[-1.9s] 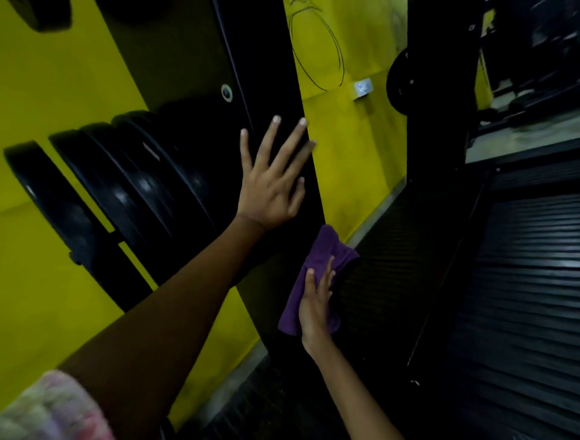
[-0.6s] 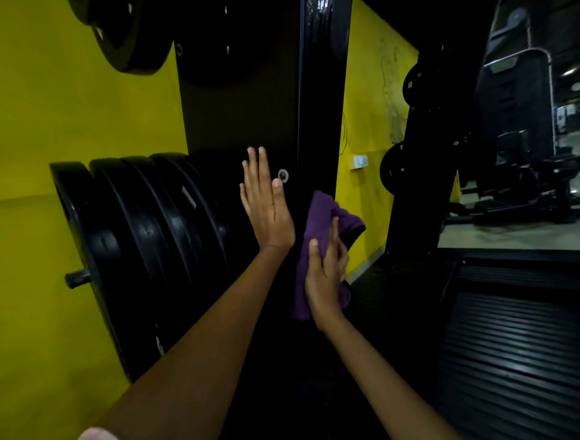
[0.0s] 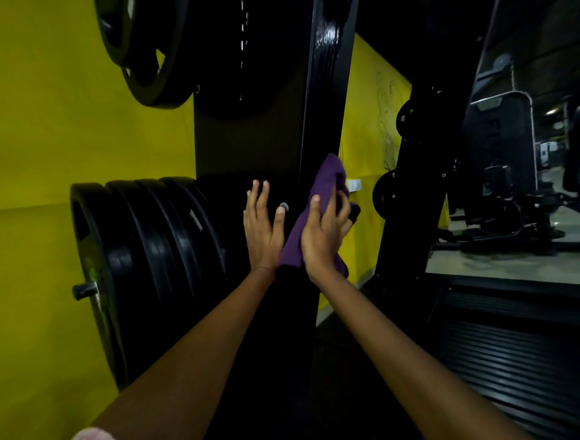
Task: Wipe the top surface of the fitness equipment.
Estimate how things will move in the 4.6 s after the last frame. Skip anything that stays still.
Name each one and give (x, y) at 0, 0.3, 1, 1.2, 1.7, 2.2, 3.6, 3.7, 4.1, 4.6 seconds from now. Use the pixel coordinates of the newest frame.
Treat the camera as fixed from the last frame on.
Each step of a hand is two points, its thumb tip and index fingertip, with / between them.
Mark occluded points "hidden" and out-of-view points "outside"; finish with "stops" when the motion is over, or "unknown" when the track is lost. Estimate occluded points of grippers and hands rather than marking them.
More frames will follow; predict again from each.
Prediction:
purple cleaning cloth: (319, 195) (324, 166) (328, 134) (324, 92) (325, 47) (337, 28) outside outside outside outside
left hand: (281, 202)/(263, 181) (278, 142)/(266, 130) (290, 159)/(269, 138) (295, 156)/(269, 137) (293, 154)/(274, 142) (298, 157)/(274, 146) (327, 120)/(289, 83) stops
right hand: (317, 197)/(334, 183) (321, 164)/(334, 152) (324, 127)/(334, 112) (322, 95)/(335, 76) (323, 50)/(334, 28) (345, 1)/outside outside outside outside outside

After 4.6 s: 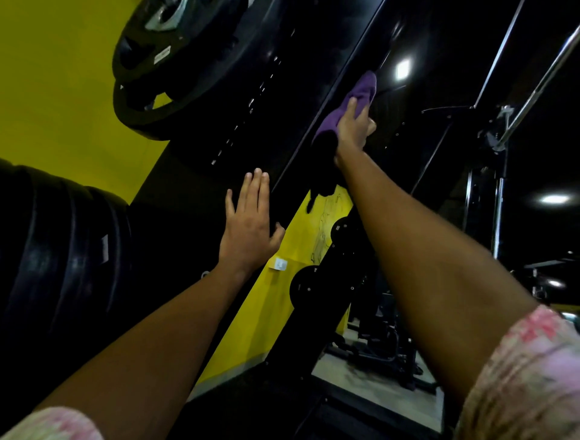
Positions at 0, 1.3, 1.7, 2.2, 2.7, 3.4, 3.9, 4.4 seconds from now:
purple cleaning cloth: (343, 113) (339, 111) (343, 97) (345, 114) (339, 117) (345, 73) (348, 75) (369, 34)
left hand: (279, 223)/(260, 180) (320, 167)/(309, 104) (329, 118)/(305, 90) (329, 100)/(318, 77) outside outside outside outside
right hand: (354, 99)/(364, 100) (346, 96)/(356, 94) (347, 86)/(358, 91) (349, 100)/(351, 114) (355, 98)/(352, 119) (355, 58)/(355, 80) (357, 61)/(359, 79) (376, 11)/(372, 37)

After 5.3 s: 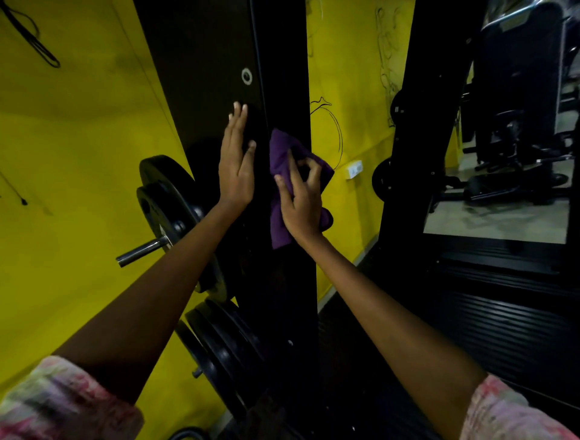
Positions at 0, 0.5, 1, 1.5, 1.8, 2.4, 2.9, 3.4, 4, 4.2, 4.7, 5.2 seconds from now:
purple cleaning cloth: (284, 172) (288, 156) (294, 106) (294, 89) (285, 78) (297, 16) outside outside outside outside outside outside
left hand: (256, 139)/(245, 113) (262, 135)/(245, 112) (268, 125)/(245, 110) (281, 130)/(245, 111) (270, 122)/(244, 109) (254, 22)/(223, 1) (254, 22)/(225, 1) (257, 21)/(225, 1) outside outside outside outside
right hand: (279, 172)/(290, 152) (285, 151)/(293, 130) (289, 98)/(291, 69) (286, 86)/(291, 58) (276, 76)/(282, 49) (288, 3)/outside outside outside outside outside outside outside

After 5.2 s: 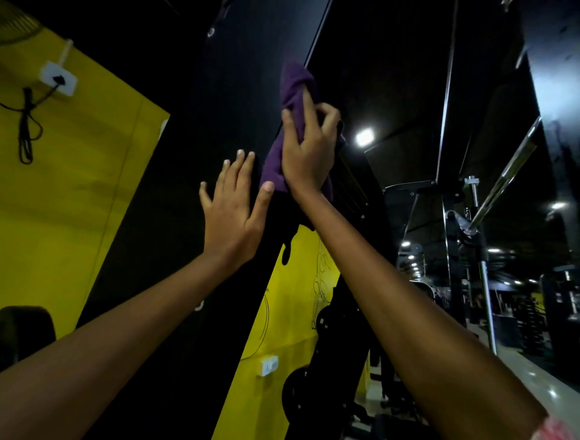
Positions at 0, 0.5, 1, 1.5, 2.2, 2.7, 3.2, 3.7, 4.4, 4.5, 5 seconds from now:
purple cleaning cloth: (290, 122) (316, 112) (324, 96) (340, 62) (340, 28) (357, 21) (355, 7) (351, 15) (301, 114) (302, 122) (293, 195)
left hand: (266, 183)/(247, 150) (261, 127)/(259, 127) (305, 67)/(302, 47) (316, 80)/(309, 44) (314, 59)/(293, 28) (313, 61)/(293, 29) (317, 58)/(294, 29) (315, 50)/(295, 30) (267, 84)/(282, 72) (265, 88)/(280, 76) (258, 122)/(268, 103)
right hand: (285, 115)/(301, 95) (322, 88)/(337, 79) (329, 73)/(341, 63) (350, 38)/(363, 29) (340, 0)/outside outside outside outside (290, 94)/(311, 71) (292, 98)/(313, 75) (287, 166)/(309, 153)

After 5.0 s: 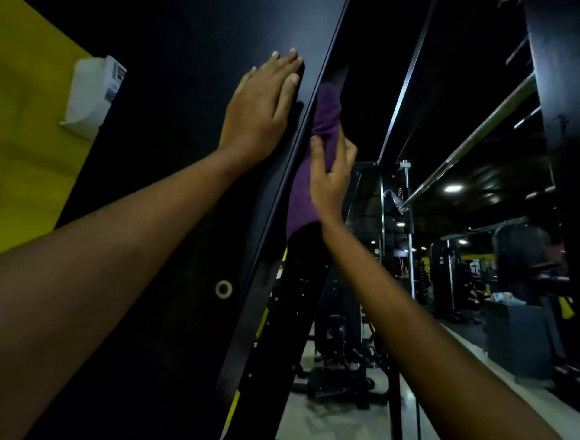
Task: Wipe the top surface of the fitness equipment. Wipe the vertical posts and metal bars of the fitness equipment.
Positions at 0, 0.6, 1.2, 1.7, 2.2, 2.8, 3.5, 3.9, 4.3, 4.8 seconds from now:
purple cleaning cloth: (310, 168) (285, 202) (404, 381) outside outside outside outside outside outside outside
left hand: (288, 78)/(293, 56) (256, 161)/(259, 131) (392, 297)/(397, 301) (565, 338)/outside outside outside outside outside outside outside
right hand: (312, 135)/(328, 122) (287, 177)/(300, 166) (383, 349)/(402, 304) outside outside outside outside outside outside outside

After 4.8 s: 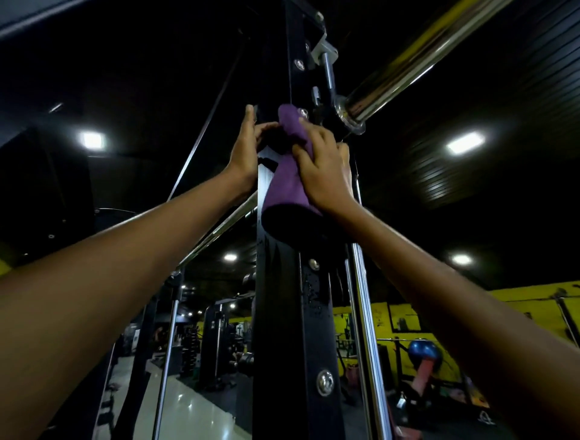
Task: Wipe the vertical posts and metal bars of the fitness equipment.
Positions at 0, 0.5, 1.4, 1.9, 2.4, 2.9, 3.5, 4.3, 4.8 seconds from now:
purple cleaning cloth: (288, 177) (293, 140) (303, 232) (315, 392) (300, 360) (308, 415) outside outside outside
left hand: (253, 110)/(290, 130) (262, 104)/(284, 129) (322, 153)/(280, 126) (306, 153)/(281, 123) (333, 216)/(325, 236) (353, 226)/(320, 232) (354, 222)/(320, 237) (349, 399)/(338, 365) (348, 405)/(329, 374)
right hand: (295, 142)/(300, 113) (307, 123)/(313, 85) (314, 200)/(325, 169) (316, 346)/(319, 290) (316, 318)/(324, 263) (327, 366)/(332, 310) outside/(338, 383) outside outside

